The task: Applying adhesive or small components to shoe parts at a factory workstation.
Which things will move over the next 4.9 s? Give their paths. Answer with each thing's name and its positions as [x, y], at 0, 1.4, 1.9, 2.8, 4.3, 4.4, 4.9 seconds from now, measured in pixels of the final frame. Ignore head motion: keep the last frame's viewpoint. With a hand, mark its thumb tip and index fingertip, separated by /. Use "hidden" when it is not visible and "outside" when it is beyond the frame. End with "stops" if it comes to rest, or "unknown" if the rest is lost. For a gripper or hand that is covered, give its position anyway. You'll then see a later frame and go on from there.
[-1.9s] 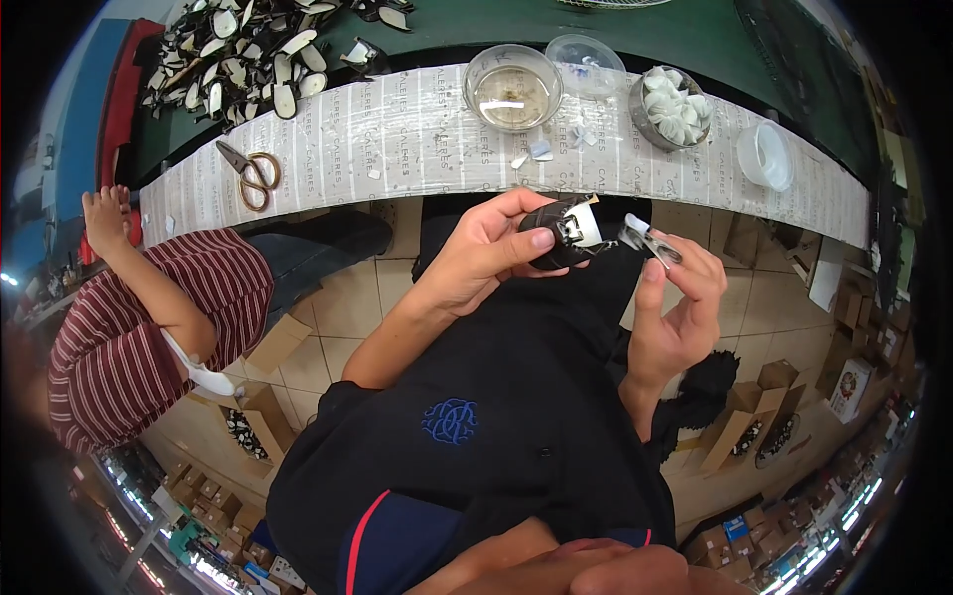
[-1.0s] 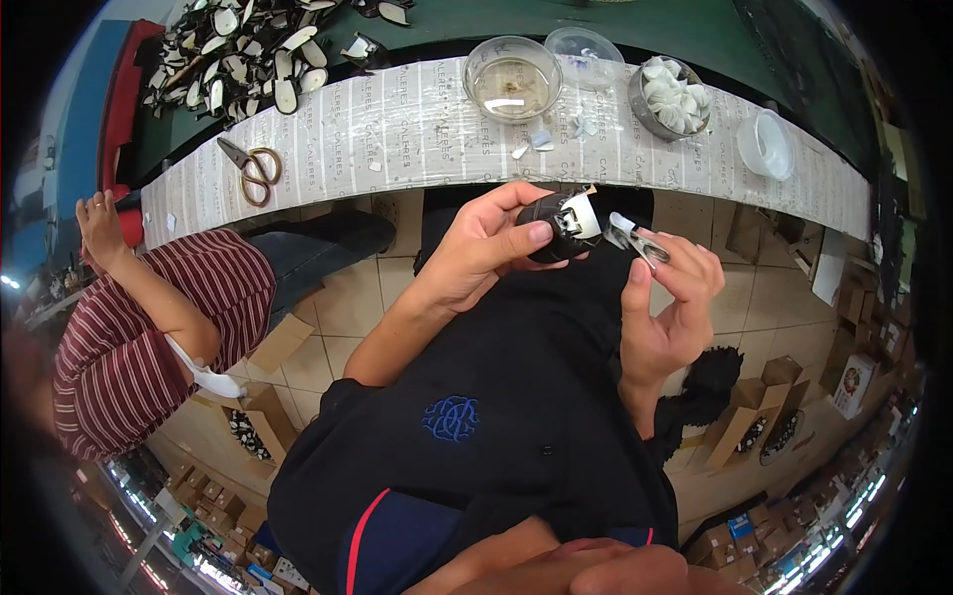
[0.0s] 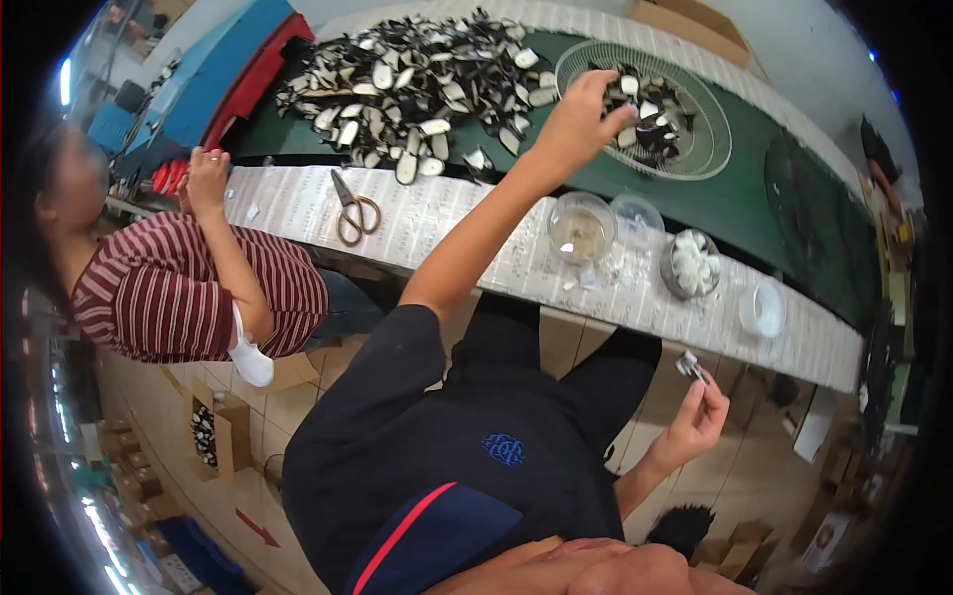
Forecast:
metal clip with white pad: [691, 367] [679, 361] [666, 350] [664, 350] [615, 372] [616, 377] [633, 362]
black and white shoe heel piece: [478, 162] [500, 177] [488, 168] [553, 289] [604, 349] stops
left hand: [632, 115]/[614, 83] [495, 181]/[488, 178] [478, 178]/[476, 167] [533, 299]/[545, 269] [586, 358]/[600, 338] [585, 356]/[600, 336] [581, 357]/[592, 338]
right hand: [698, 385]/[699, 388] [690, 371]/[685, 376] [677, 364]/[675, 365] [672, 366]/[671, 363] [610, 385]/[626, 379] [615, 390]/[632, 383] [629, 382]/[643, 373]

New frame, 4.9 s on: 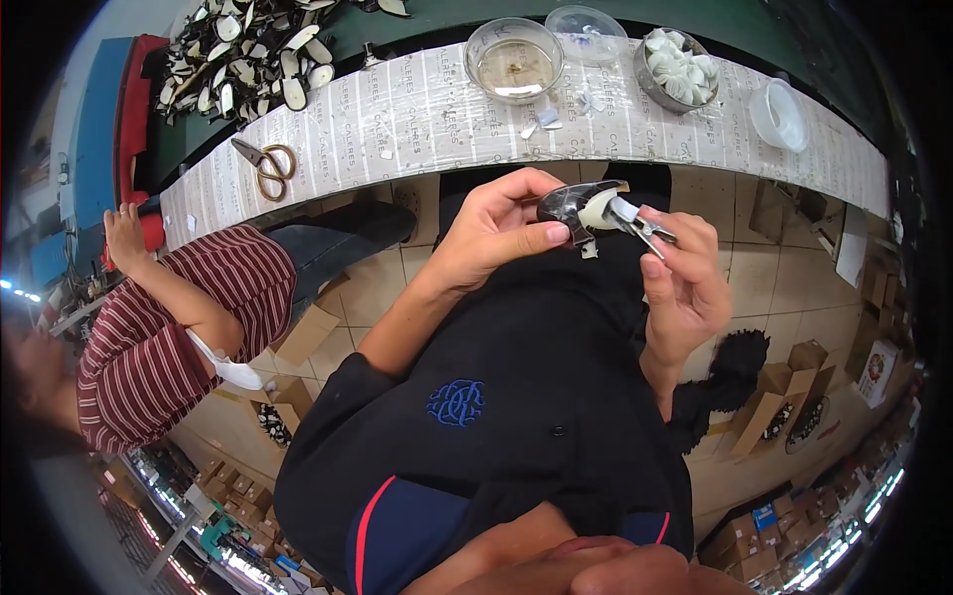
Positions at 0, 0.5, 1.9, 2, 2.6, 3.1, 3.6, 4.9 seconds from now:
metal clip with white pad: [639, 225] [624, 224] [660, 206] [677, 208] [626, 216] [653, 216] [627, 222] [631, 197]
black and white shoe heel piece: [582, 210] [586, 216] [595, 216] [595, 216] [584, 188] [581, 187] [584, 191] [587, 176]
left hand: [563, 233]/[572, 200] [573, 240]/[575, 214] [575, 235]/[580, 207] [572, 232]/[578, 207] [562, 206]/[565, 192] [556, 199]/[560, 189] [561, 200]/[558, 199] [569, 183]/[569, 178]
right hand: [641, 253]/[657, 240] [618, 253]/[634, 239] [648, 232]/[666, 221] [663, 232]/[685, 223] [625, 244]/[642, 230] [647, 240]/[663, 230] [625, 246]/[639, 236] [631, 221]/[645, 206]

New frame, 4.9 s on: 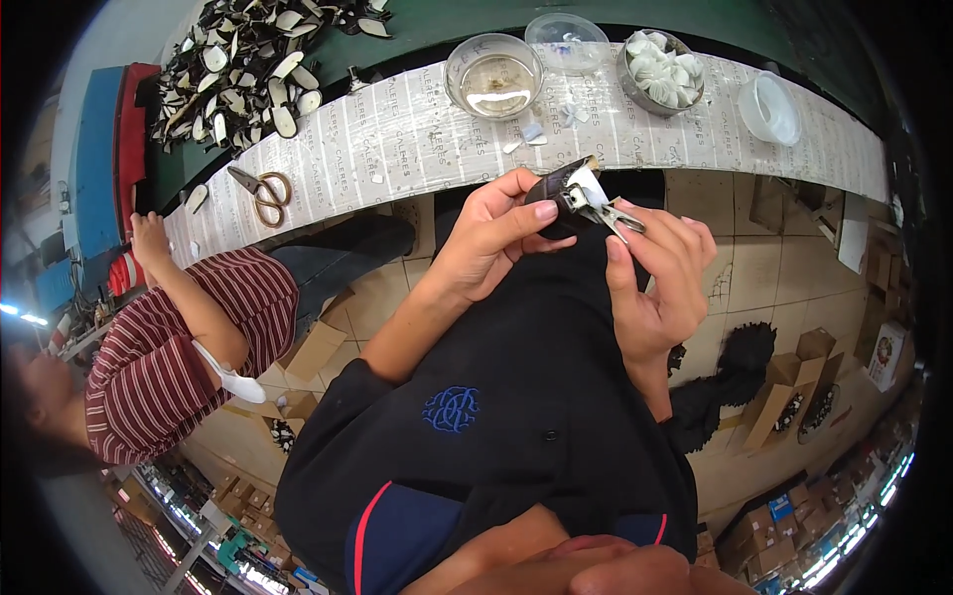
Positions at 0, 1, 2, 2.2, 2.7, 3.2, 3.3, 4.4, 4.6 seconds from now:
metal clip with white pad: [610, 216] [721, 218] [716, 282] [654, 308] [596, 282] [670, 325] [692, 302] [685, 195] [670, 177]
black and white shoe heel piece: [567, 195] [573, 198] [560, 247] [590, 230] [581, 236] [528, 245] [514, 252] hidden hidden
left hand: [549, 204]/[550, 198] [535, 202]/[554, 190] [533, 243]/[563, 206] [556, 234]/[578, 190] [556, 243]/[569, 203] [504, 253]/[522, 203] [491, 260]/[510, 212] [390, 43]/[356, 26] [401, 23]/[363, 22]
right hand: [612, 239]/[624, 225] [734, 242]/[737, 234] [746, 297]/[735, 281] [652, 338]/[680, 320] [593, 311]/[616, 299] [700, 356]/[694, 320] [726, 324]/[712, 301] [715, 198]/[704, 199] [705, 186]/[694, 184]

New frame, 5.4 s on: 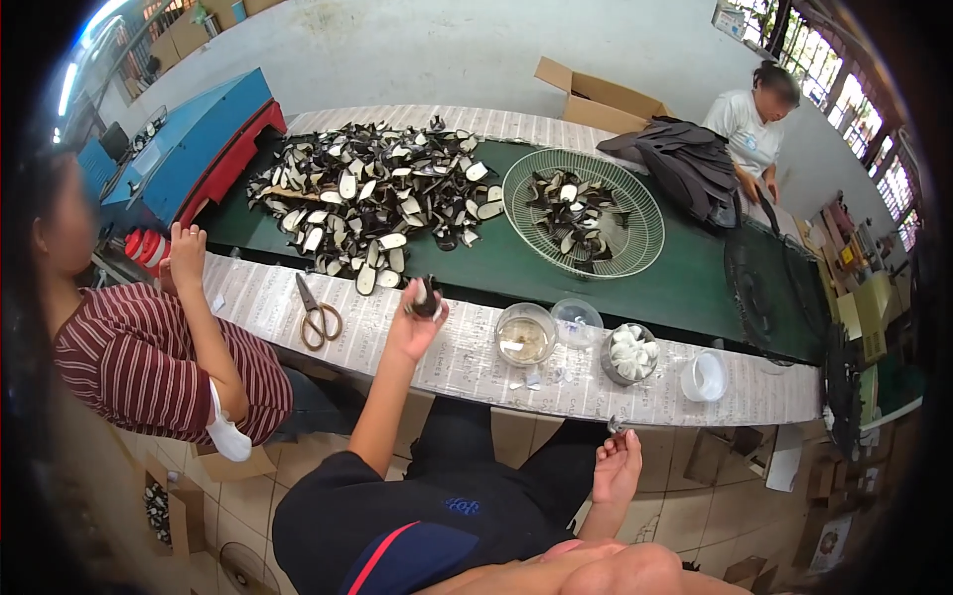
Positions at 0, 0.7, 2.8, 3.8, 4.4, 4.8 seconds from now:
metal clip with white pad: [616, 428] [570, 405] [581, 421] [572, 410] [602, 416] [602, 421]
black and white shoe heel piece: [426, 297] [487, 360] [543, 411] stops
left hand: [410, 284]/[417, 284] [486, 375]/[489, 353] [531, 424]/[539, 404] [536, 431]/[538, 417] [533, 423]/[536, 417] [530, 420]/[531, 417]
right hand: [633, 434]/[627, 433] [592, 407]/[582, 408] [589, 435]/[596, 428] [569, 427]/[579, 420] [607, 430]/[612, 426] [610, 438]/[618, 436]

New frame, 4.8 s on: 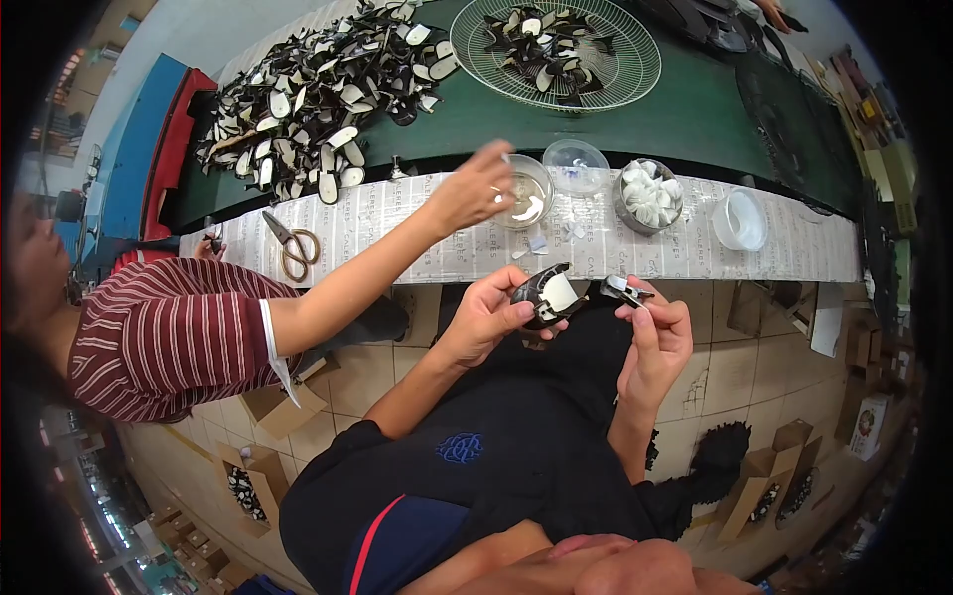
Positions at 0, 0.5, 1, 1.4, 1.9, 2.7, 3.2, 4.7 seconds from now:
metal clip with white pad: [624, 292] [586, 305] [579, 298] [590, 297] [596, 289] [604, 295] [609, 291] [599, 315]
left hand: [530, 304]/[533, 298] [530, 292]/[531, 294] [531, 289]/[532, 291] [531, 286]/[532, 290] [531, 283]/[530, 289] [526, 286]/[533, 293] [530, 291]/[537, 296] [540, 289]/[551, 272]
right hand: [636, 314]/[647, 310] [592, 323]/[609, 327] [582, 316]/[603, 319] [588, 315]/[610, 317] [594, 306]/[614, 308] [608, 312]/[627, 314] [604, 309]/[623, 314] [620, 318]/[627, 315]

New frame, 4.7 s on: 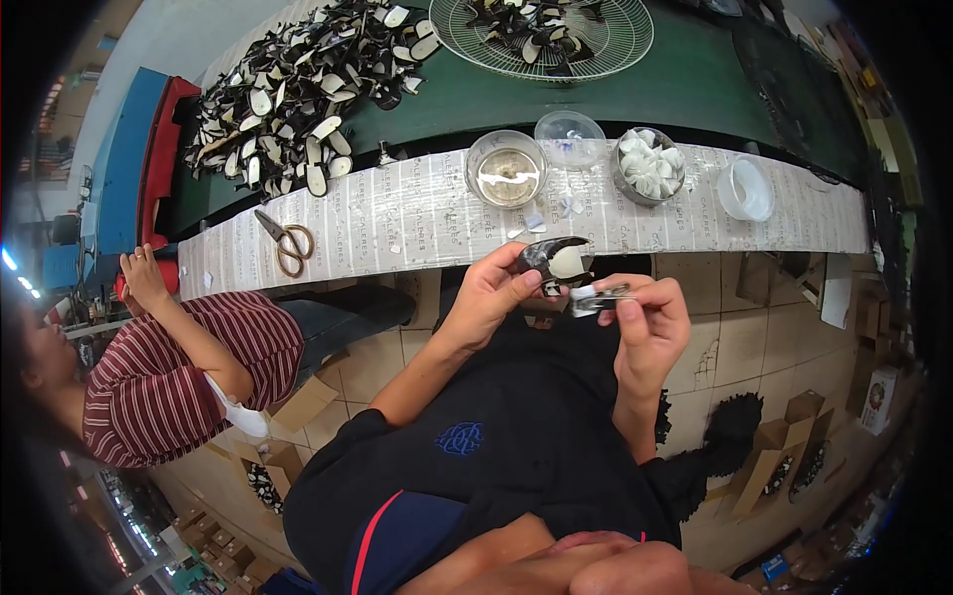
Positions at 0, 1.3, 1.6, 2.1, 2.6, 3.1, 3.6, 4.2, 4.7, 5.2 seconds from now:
metal clip with white pad: [599, 299] [668, 269] [667, 275] [655, 246] [646, 261] [605, 263] [540, 338] [532, 313] [525, 345] [539, 311]
black and white shoe heel piece: [557, 263] [525, 218] hidden hidden hidden hidden hidden hidden hidden hidden
black and white shoe heel piece: hidden hidden hidden [387, 94] [394, 99] [461, 236] [504, 309] [535, 288] [527, 296] [535, 276]
left hand: [536, 272]/[547, 252] [485, 225]/[525, 178] outside [396, 95]/[377, 94] [386, 95]/[391, 88] [444, 247]/[458, 231] [497, 331]/[508, 293] [522, 309]/[529, 268] [512, 314]/[519, 275] [518, 298]/[525, 255]
right hand: [622, 302]/[628, 298] [693, 274]/[683, 277] [691, 283]/[684, 282] [673, 263]/[671, 262] [665, 273]/[658, 268] [630, 272]/[625, 268] [554, 357]/[559, 348] [545, 333]/[548, 320] [536, 362]/[543, 354] [549, 330]/[560, 320]

